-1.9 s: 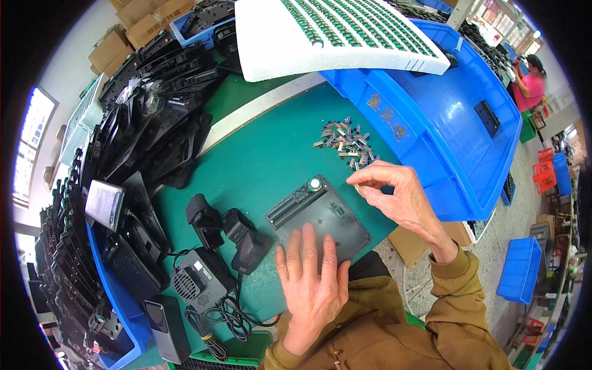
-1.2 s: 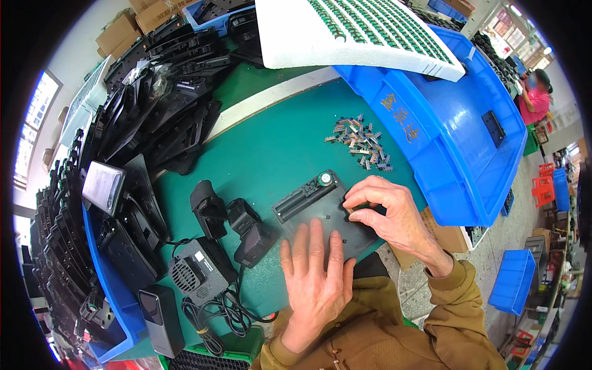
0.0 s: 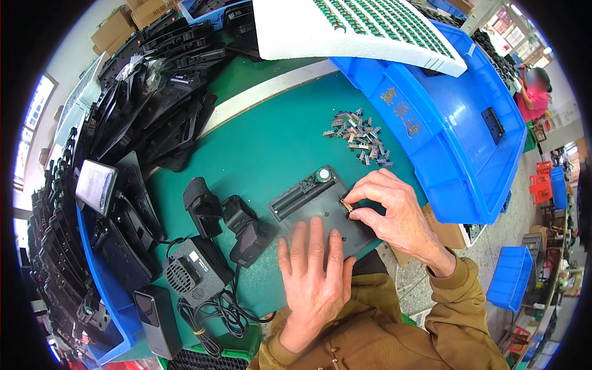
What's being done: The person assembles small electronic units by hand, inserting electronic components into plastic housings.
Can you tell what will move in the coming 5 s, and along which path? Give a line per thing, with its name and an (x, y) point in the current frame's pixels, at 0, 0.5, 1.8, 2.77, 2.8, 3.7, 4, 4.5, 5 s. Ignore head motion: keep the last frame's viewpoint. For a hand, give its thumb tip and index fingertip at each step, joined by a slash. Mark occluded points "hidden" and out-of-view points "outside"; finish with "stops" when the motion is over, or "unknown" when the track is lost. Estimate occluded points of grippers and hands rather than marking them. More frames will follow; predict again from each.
black plastic housing: (323, 215) (323, 218) (399, 236) (428, 64) (427, 63) (422, 59) (422, 58) (421, 56) (427, 59)
small metal slide switch: (348, 205) (346, 205) (432, 226) (438, 76) (437, 75) hidden hidden hidden hidden
left hand: (347, 260)/(334, 232) (346, 263)/(335, 233) (350, 307)/(300, 239) (344, 279)/(314, 239) (343, 279)/(313, 239) (346, 279)/(318, 241) stops
right hand: (354, 215)/(353, 202) (336, 192)/(317, 172) (430, 199)/(420, 172) (449, 69)/(451, 67) (446, 68)/(449, 66) (427, 66)/(433, 61) (427, 63)/(433, 58) (428, 63)/(432, 58) (442, 60)/(447, 58)

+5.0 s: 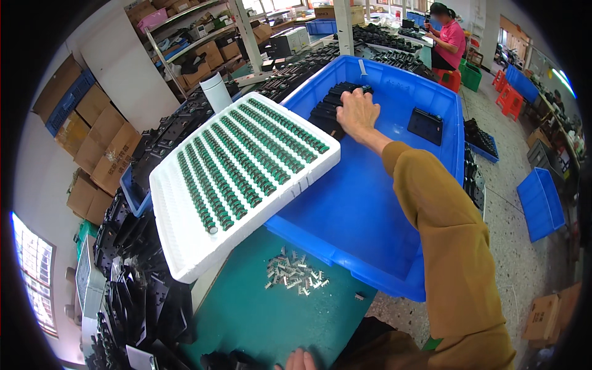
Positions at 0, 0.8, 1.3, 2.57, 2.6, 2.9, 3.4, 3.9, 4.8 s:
black plastic housing: hidden (175, 262) (175, 262) (211, 285) (217, 286) (267, 302) (294, 327) (288, 341) (288, 341)
left hand: (334, 369)/(303, 353) (347, 349)/(325, 339) (348, 347)/(327, 337) (346, 349)/(323, 340) (346, 349)/(323, 340) (344, 357)/(324, 353) (340, 360)/(315, 352) unknown
right hand: (338, 109)/(342, 102) (227, 368)/(209, 354) (171, 267)/(173, 250) (218, 274)/(214, 262) (222, 274)/(217, 261) (253, 273)/(235, 266) (281, 297)/(265, 297) (275, 258)/(269, 253) (214, 284)/(210, 277)

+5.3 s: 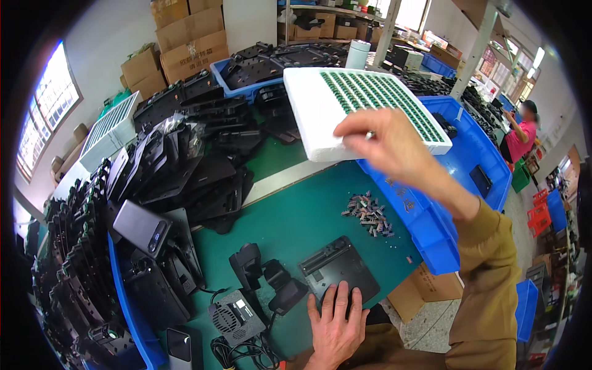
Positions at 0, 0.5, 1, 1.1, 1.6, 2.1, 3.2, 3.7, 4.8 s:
round green circuit board: (369, 135) (361, 132) (363, 125) (372, 114) (366, 259) (340, 241) stops
right hand: (352, 146)/(342, 139) (364, 135)/(361, 129) (364, 126)/(364, 123) (372, 116)/(368, 114) (370, 259)/(361, 253) (343, 242)/(338, 233) stops

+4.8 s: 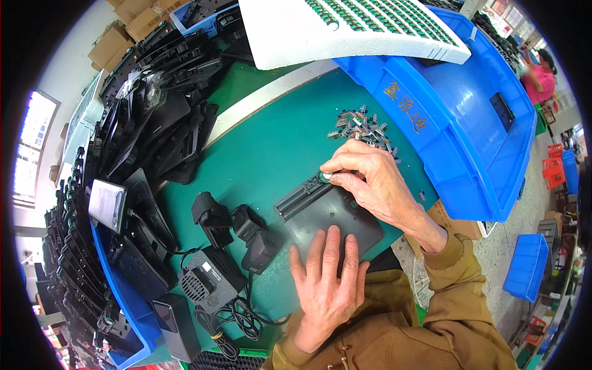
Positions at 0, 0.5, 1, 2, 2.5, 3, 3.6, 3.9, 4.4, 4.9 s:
small metal slide switch: hidden hidden (379, 153) (370, 176) (369, 184) (362, 196) (355, 204) stops
right hand: (335, 179)/(325, 169) (359, 168)/(345, 156) (391, 170)/(382, 156) (374, 181)/(373, 172) (375, 188)/(369, 178) (370, 203)/(360, 190) (361, 210)/(354, 198) (363, 211)/(355, 200) (363, 210)/(359, 203) (345, 184)/(327, 157)

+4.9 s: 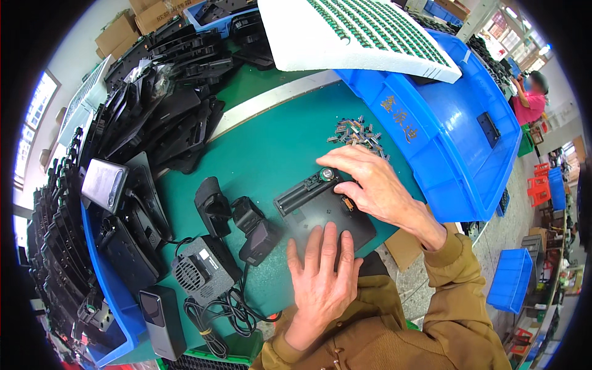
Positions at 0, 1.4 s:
black plastic housing: (325, 215) (480, 124)
round green circuit board: (327, 174) (505, 120)
small metal slide switch: (348, 203) (487, 137)
left hand: (353, 264)/(346, 235) (342, 267)/(307, 227)
right hand: (340, 186)/(326, 159) (500, 125)/(501, 113)

